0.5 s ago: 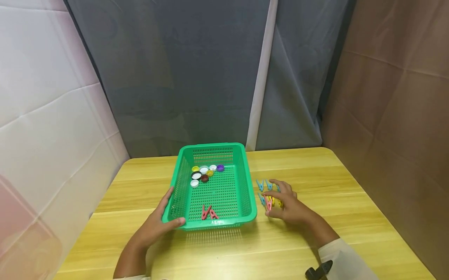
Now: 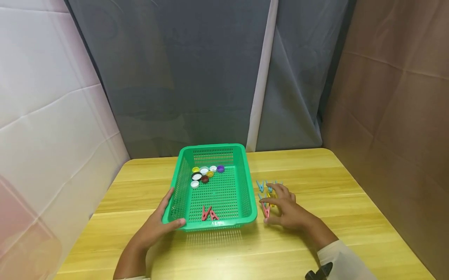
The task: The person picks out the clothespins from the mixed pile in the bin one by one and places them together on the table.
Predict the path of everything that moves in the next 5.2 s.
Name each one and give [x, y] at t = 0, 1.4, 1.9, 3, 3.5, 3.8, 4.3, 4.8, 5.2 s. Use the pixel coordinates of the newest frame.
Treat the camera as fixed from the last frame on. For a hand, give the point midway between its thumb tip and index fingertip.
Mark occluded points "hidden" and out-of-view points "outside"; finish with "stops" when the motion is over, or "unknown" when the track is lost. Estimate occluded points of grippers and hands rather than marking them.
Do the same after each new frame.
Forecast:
right hand: [251, 211] [257, 215] [258, 216] [256, 207] [252, 195] [243, 188] [216, 185] [203, 195] [198, 200]

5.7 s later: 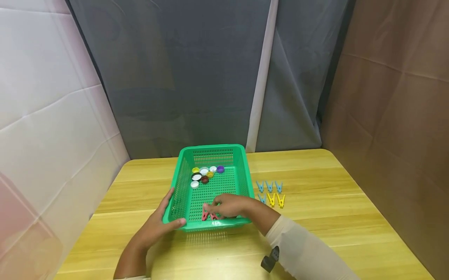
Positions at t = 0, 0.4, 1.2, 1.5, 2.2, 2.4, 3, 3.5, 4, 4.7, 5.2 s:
red clothespin: [213, 216] [214, 217] [219, 209] [219, 205] [220, 200] [220, 200] [225, 196] [229, 196] [242, 196] [264, 203] [275, 207]
right hand: [198, 207] [198, 210] [204, 209] [205, 206] [202, 201] [203, 202] [209, 196] [213, 196] [224, 196] [246, 203] [257, 207]

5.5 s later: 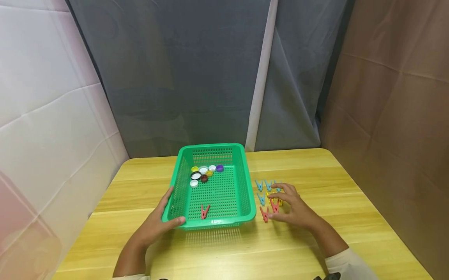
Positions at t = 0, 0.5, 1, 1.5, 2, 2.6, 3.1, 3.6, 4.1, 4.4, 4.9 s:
right hand: [258, 206] [258, 210] [257, 211] [258, 212] [262, 215] [264, 217] [265, 216] [265, 216] [264, 215] [263, 214] [261, 202]

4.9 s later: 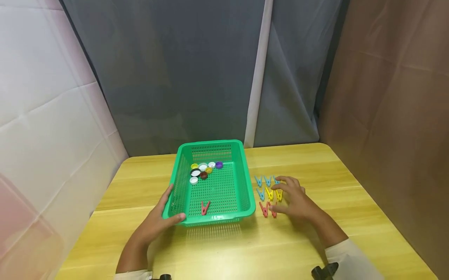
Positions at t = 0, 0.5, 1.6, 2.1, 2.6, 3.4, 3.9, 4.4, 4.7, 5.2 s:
red clothespin: [205, 208] [205, 208] [205, 208] [205, 208] [204, 209] [205, 207] [210, 200] [214, 202] stops
right hand: [260, 198] [249, 185] [203, 188] [197, 204] [199, 206] [198, 205] [199, 200] [201, 202] [202, 201] [204, 200]

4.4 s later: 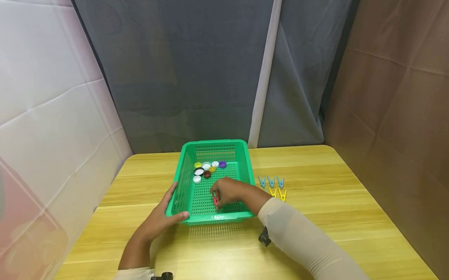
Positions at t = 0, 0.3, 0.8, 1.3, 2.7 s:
red clothespin: [217, 201] [218, 201] [220, 200] [220, 201] [225, 184]
right hand: [204, 201] [205, 200] [207, 199] [207, 202] [210, 185]

